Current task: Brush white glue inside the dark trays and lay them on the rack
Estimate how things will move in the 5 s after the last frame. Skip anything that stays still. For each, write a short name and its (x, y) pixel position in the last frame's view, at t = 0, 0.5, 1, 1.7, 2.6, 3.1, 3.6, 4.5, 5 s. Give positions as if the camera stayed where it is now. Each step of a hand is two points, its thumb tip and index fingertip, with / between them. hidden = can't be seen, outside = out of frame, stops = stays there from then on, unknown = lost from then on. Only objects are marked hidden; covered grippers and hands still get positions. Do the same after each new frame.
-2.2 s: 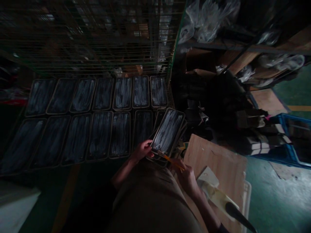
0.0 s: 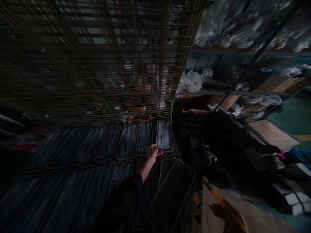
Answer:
yellow-handled brush: (220, 199) (197, 195) (190, 190) outside (182, 183) (159, 229) (183, 192) (173, 232) outside
left hand: (159, 147)/(157, 144) (158, 158)/(157, 154) (152, 213)/(148, 216) (152, 212)/(148, 216) (151, 211)/(148, 214) (149, 210)/(149, 215) (150, 211)/(149, 215) (150, 213)/(148, 214) (150, 214)/(149, 214)
right hand: (227, 209)/(222, 200) (201, 208)/(198, 199) (192, 199)/(188, 190) outside (183, 188)/(179, 181) outside/(157, 231) (188, 196)/(186, 192) outside outside

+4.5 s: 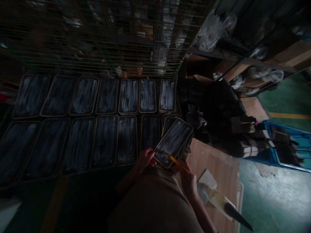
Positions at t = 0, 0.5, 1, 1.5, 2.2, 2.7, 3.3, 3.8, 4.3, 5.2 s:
yellow-handled brush: (177, 162) (185, 163) (189, 157) (193, 149) (191, 151) (186, 143) (181, 139) (178, 166) (190, 134) (226, 211)
dark rectangular tray: (173, 142) (173, 143) (172, 145) (134, 142) (130, 140) stops
dark rectangular tray: hidden hidden hidden (168, 143) (168, 143) (168, 143) (171, 143) (171, 141) (170, 142) (177, 146)
dark rectangular tray: hidden hidden hidden hidden hidden (185, 133) (185, 133) (185, 133) (185, 133) (195, 150)
left hand: (157, 152)/(155, 153) (157, 153)/(156, 153) (152, 156)/(156, 150) (121, 163)/(123, 158) (120, 162)/(118, 159) (134, 167)/(131, 173) (163, 160)/(157, 165) (163, 159)/(158, 164) (163, 160)/(158, 163) (173, 148)/(166, 146)
right hand: (179, 168)/(175, 164) (189, 169)/(184, 166) unknown

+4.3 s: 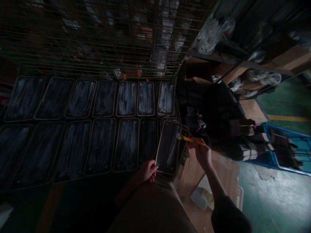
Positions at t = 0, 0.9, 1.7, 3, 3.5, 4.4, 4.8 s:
yellow-handled brush: (189, 139) (226, 219) (222, 210) (220, 211) (213, 217) (212, 167) (213, 161)
dark rectangular tray: (169, 147) (176, 151) (217, 174) (200, 164) (201, 165) (201, 164) (199, 163)
dark rectangular tray: (184, 137) (194, 155) (241, 185) (206, 169) (207, 166) stops
dark rectangular tray: hidden (192, 156) (235, 185) (209, 173) (213, 167) stops
left hand: (162, 166)/(156, 169) (172, 153)/(165, 150) (214, 175)/(206, 167) (188, 168)/(186, 165) (189, 170)/(186, 168) (187, 169)/(187, 169) (185, 168)/(186, 168)
right hand: (195, 142)/(192, 140) (230, 220)/(224, 216) (224, 210)/(218, 206) (223, 215)/(220, 212) (216, 223)/(214, 222) (212, 171)/(211, 167) (213, 165)/(211, 160)

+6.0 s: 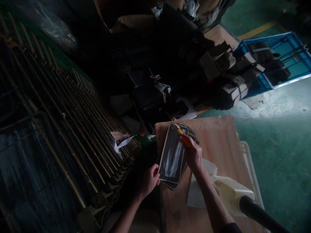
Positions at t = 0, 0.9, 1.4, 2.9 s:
yellow-handled brush: (182, 134) (186, 147) (179, 159) (190, 166)
right hand: (183, 140)/(180, 136) (190, 154)/(187, 150) (183, 166)/(178, 162) (191, 176)/(187, 169)

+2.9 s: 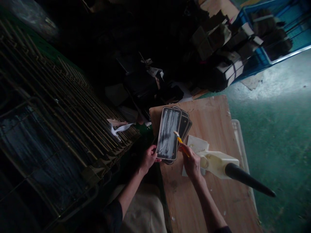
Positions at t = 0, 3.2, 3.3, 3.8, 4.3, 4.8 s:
yellow-handled brush: (181, 142) (186, 147) (185, 142) (186, 128) (175, 162) (173, 161)
dark rectangular tray: (169, 134) outside outside hidden hidden hidden
dark rectangular tray: (183, 127) (170, 141) (170, 142) (173, 138) stops
left hand: (161, 153)/(158, 148) (150, 194)/(143, 190) (156, 176)/(149, 173) (160, 153)/(156, 158) stops
right hand: (181, 149)/(179, 144) (179, 157)/(175, 148) (181, 153)/(178, 144) (187, 137)/(184, 132) (180, 168)/(175, 163) (177, 167)/(172, 163)

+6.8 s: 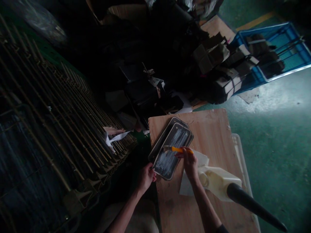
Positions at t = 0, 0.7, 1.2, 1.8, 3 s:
yellow-handled brush: (176, 150) (173, 155) (188, 136) (187, 139) (206, 167)
right hand: (183, 149)/(180, 149) (178, 159)/(174, 156) (190, 141)/(188, 137) (188, 146)/(186, 142) (200, 180)/(198, 169)

